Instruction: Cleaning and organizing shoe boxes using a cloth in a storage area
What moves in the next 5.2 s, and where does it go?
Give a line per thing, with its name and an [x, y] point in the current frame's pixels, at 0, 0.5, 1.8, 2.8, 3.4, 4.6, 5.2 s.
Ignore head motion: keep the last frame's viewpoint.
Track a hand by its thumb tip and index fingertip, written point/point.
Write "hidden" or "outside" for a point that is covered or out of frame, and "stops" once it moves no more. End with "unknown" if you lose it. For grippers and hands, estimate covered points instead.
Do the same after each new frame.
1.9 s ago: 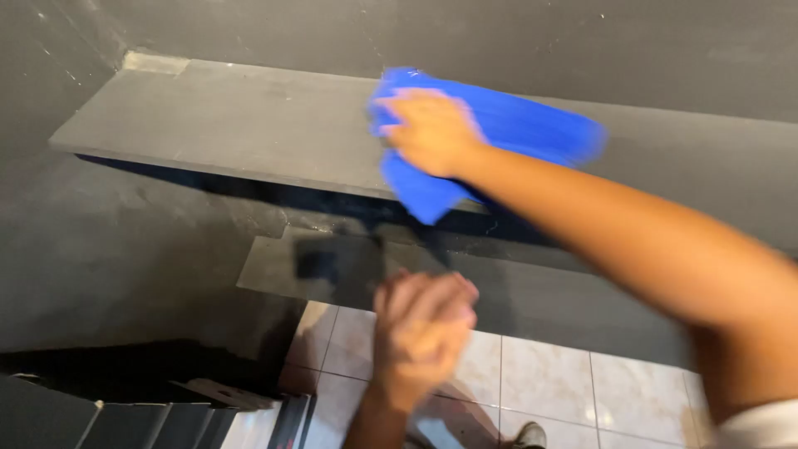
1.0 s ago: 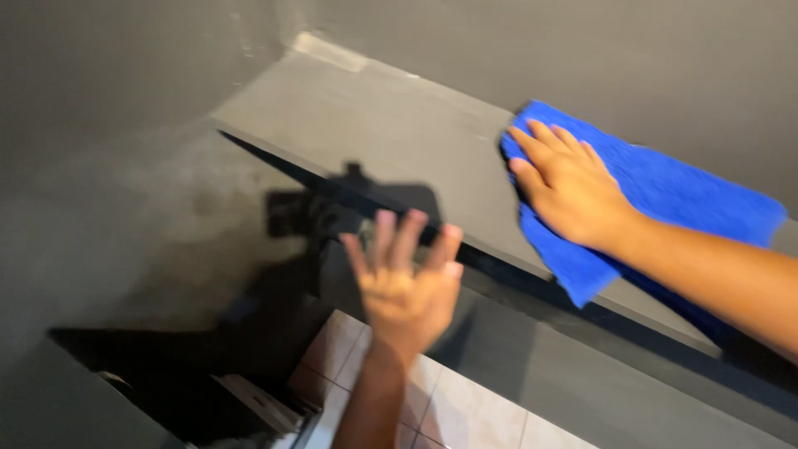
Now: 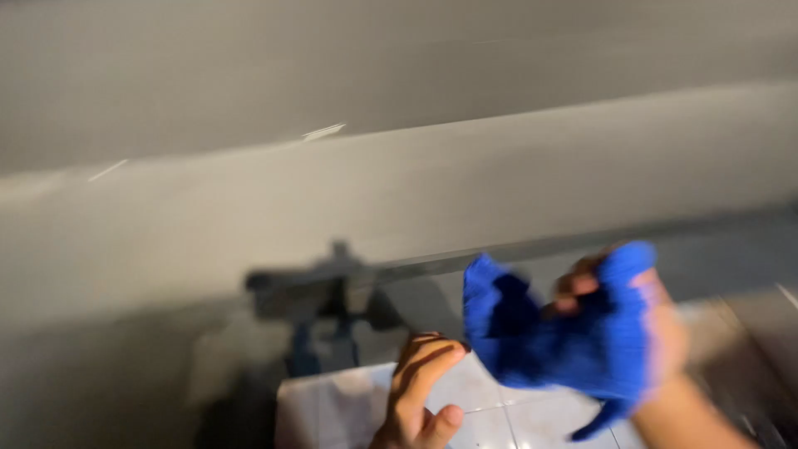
blue cleaning cloth: [574, 337] [698, 383] [686, 270] [743, 238] [731, 223] [584, 251] [547, 283]
left hand: [452, 414]/[458, 351] [689, 351]/[674, 319] [607, 353]/[585, 321] [609, 361]/[603, 318] [606, 356]/[597, 312] [520, 336]/[508, 309] [488, 338]/[473, 322]
right hand: [608, 261]/[606, 276] [726, 422]/[697, 374] [645, 293]/[653, 263] [704, 259]/[694, 232] [690, 240]/[689, 209] [610, 243]/[612, 233] [511, 295]/[510, 268]

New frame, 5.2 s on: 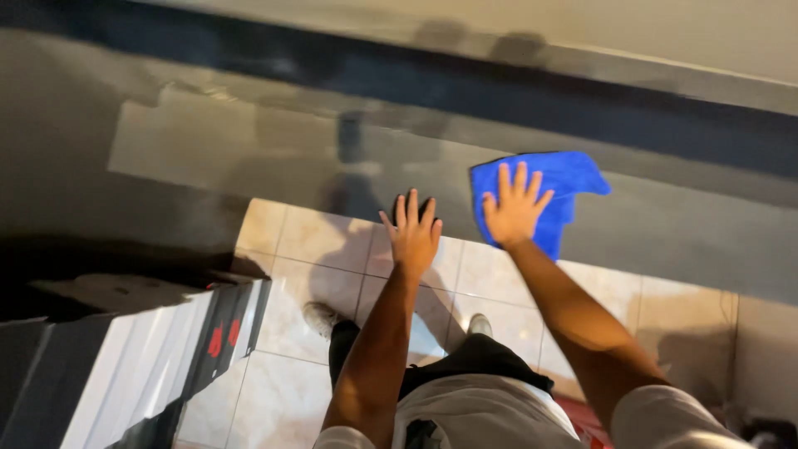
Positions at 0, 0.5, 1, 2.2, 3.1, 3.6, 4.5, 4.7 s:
blue cleaning cloth: [534, 197] [318, 168] [189, 210] [371, 279] outside outside outside outside
left hand: [439, 224]/[433, 202] [298, 232]/[283, 218] [282, 261]/[276, 249] [362, 271]/[366, 256] outside outside outside outside
right hand: [489, 195]/[504, 166] [273, 179]/[277, 150] [202, 200]/[197, 194] [393, 260]/[392, 252] outside outside outside outside

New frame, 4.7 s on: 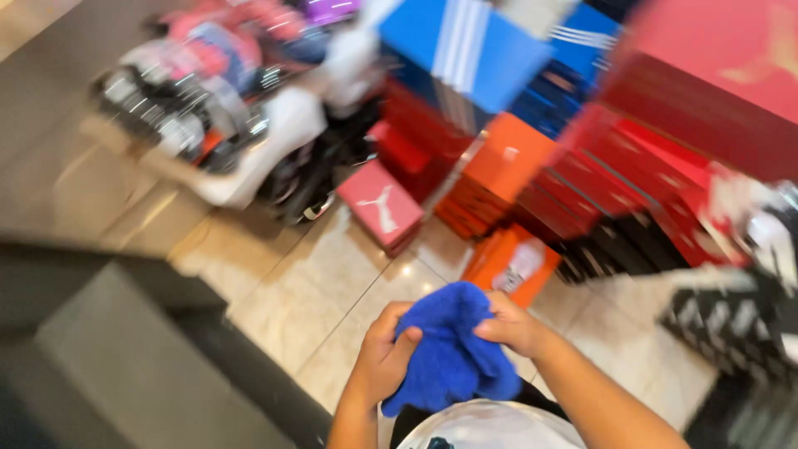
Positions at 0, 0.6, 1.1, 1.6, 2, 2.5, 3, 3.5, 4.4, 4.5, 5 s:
blue cleaning cloth: [451, 349] [674, 303] outside [774, 53] [708, 27] [784, 50] [773, 38] [670, 7] [753, 26] outside [773, 184]
red shoe box with gold Puma logo: [721, 77] [721, 77] [721, 77] [713, 53] [734, 55] [717, 57] [705, 81] [712, 76] [696, 76] [701, 79] [705, 77]
left hand: [422, 326]/[427, 315] [654, 263]/[644, 258] [660, 24]/[659, 11] [661, 41]/outside [633, 50]/outside [650, 43]/[624, 2] [629, 62]/[611, 24] [640, 60]/[627, 22] [616, 66]/[603, 30] stops
right hand: [473, 330]/[452, 317] [711, 281]/[661, 256] outside [708, 71]/[732, 18] [646, 18]/outside outside outside outside outside outside [756, 182]/outside

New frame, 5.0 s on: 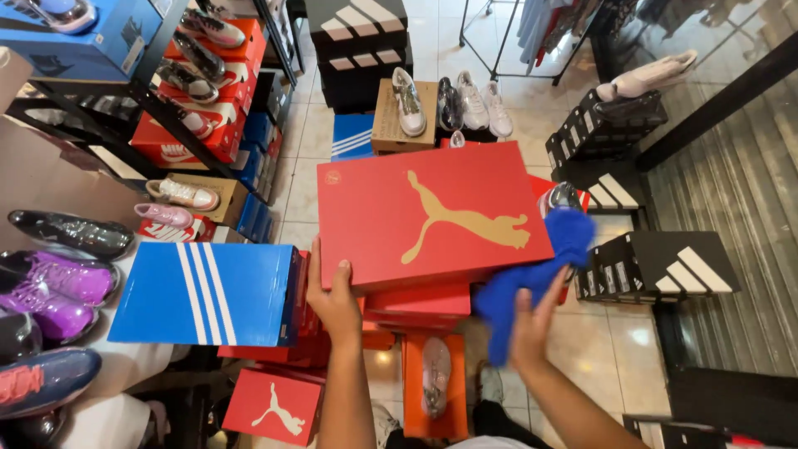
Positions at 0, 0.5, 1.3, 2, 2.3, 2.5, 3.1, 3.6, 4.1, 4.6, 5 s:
blue cleaning cloth: [534, 281] [485, 285] [616, 232] [531, 257] [468, 268] [441, 307] [466, 302] [540, 239] [581, 224] [562, 247] [602, 266]
red shoe box with gold Puma logo: [433, 216] [455, 203] [498, 217] [444, 280] [470, 252] [476, 249] [430, 257] [438, 255] [437, 206] [429, 220] [419, 297]
left hand: [347, 261]/[317, 236] [382, 255]/[348, 228] [398, 266]/[366, 223] [279, 391]/[296, 345] [322, 392]/[341, 333] [348, 370]/[353, 312] [288, 391]/[311, 344] [279, 411]/[281, 332] [321, 189]/[289, 181] [315, 227]/[305, 230] outside/[238, 365]
right hand: [522, 286]/[552, 258] [436, 291]/[470, 258] [627, 232]/[639, 198] [572, 289]/[540, 243] [467, 305]/[424, 271] [462, 363]/[407, 355] [488, 336]/[449, 348] [546, 241]/[513, 247] [540, 218]/[515, 189] [497, 210]/[490, 222] [541, 240]/[501, 250]

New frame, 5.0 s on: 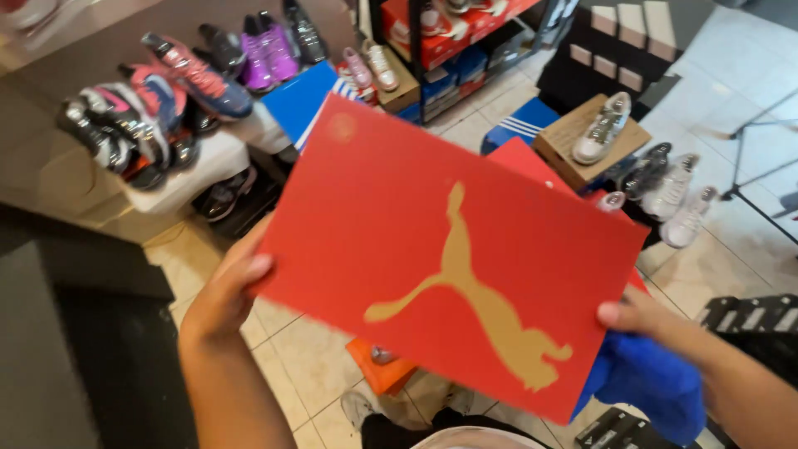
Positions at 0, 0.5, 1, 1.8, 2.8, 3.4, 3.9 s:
blue cleaning cloth: [642, 380] [441, 402] outside outside outside outside outside
red shoe box with gold Puma logo: [449, 259] [247, 405] outside outside outside outside outside
left hand: [266, 263]/[298, 212] outside outside outside outside outside outside
right hand: [599, 311]/[556, 296] [423, 392]/[402, 365] outside outside outside outside outside

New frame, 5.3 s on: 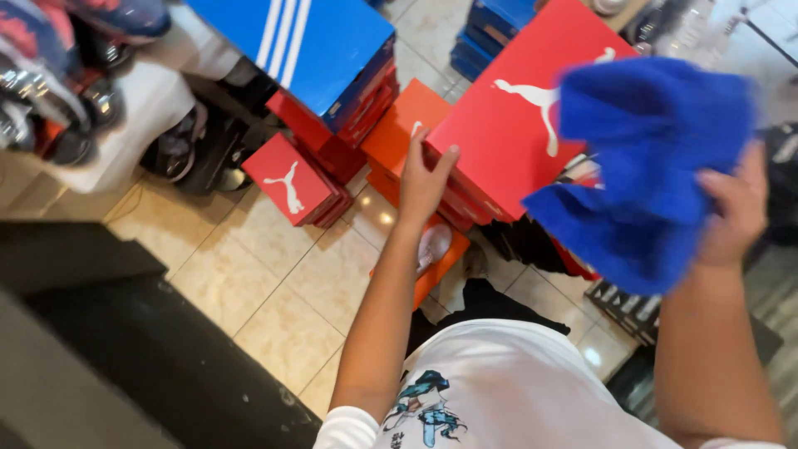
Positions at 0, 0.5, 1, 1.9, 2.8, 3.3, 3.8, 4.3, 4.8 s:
blue cleaning cloth: [648, 168] [484, 121] [496, 52] [529, 145] [497, 214] [442, 150] [399, 169] [350, 141] [374, 116]
red shoe box with white Puma logo: [524, 112] [528, 98] [508, 92] [490, 83] [512, 60] [512, 60] [512, 60] [458, 70] [487, 55]
left hand: [458, 146]/[428, 127] [426, 142]/[413, 134] [415, 133]/[406, 129] [407, 133]/[400, 132] [440, 157]/[403, 119] [452, 147]/[419, 140] [417, 162]/[410, 162] [348, 151]/[348, 142] [371, 126]/[373, 111]
right hand: [733, 166]/[736, 141] [457, 164]/[457, 120] [475, 93]/[464, 44] [515, 151]/[529, 140] [512, 228]/[511, 195] [518, 35]/outside [488, 57]/[482, 9] [445, 37]/outside [500, 30]/outside

